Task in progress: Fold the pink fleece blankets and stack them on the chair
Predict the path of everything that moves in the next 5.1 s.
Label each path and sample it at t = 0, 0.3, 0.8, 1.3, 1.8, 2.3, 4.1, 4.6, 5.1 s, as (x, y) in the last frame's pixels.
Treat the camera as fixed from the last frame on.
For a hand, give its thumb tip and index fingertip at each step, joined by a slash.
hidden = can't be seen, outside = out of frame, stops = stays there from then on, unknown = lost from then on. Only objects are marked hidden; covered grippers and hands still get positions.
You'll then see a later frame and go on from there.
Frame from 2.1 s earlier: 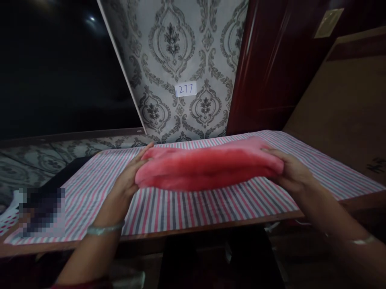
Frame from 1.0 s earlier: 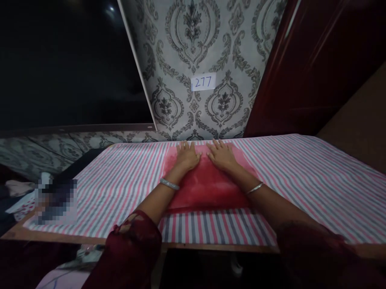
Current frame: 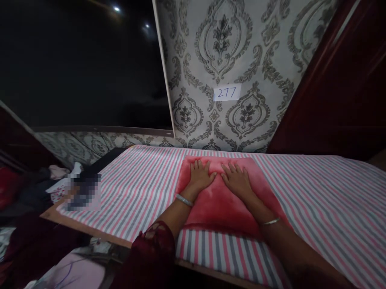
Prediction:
left hand: (216, 173)/(208, 163) (207, 164)/(200, 158) (202, 162)/(196, 157) (206, 163)/(198, 156) (220, 209)/(215, 187) (220, 208)/(215, 187) (212, 243)/(209, 211) (219, 248)/(218, 218) (215, 246)/(216, 216)
right hand: (223, 174)/(223, 165) (232, 164)/(232, 159) (235, 166)/(235, 162) (236, 166)/(236, 161) (228, 205)/(227, 188) (229, 205)/(227, 188) (194, 176)/(189, 167) (188, 174)/(184, 169) (189, 170)/(185, 162)

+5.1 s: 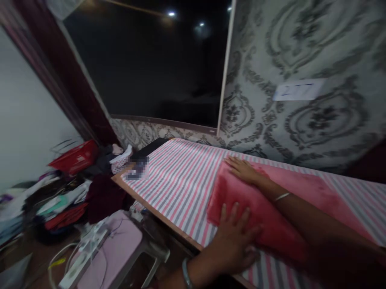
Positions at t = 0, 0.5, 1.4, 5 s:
left hand: (257, 256)/(263, 226) (329, 281)/(343, 251) (318, 267)/(351, 254) unknown
right hand: (228, 168)/(224, 160) (302, 208)/(289, 189) (285, 174)/(281, 166) unknown

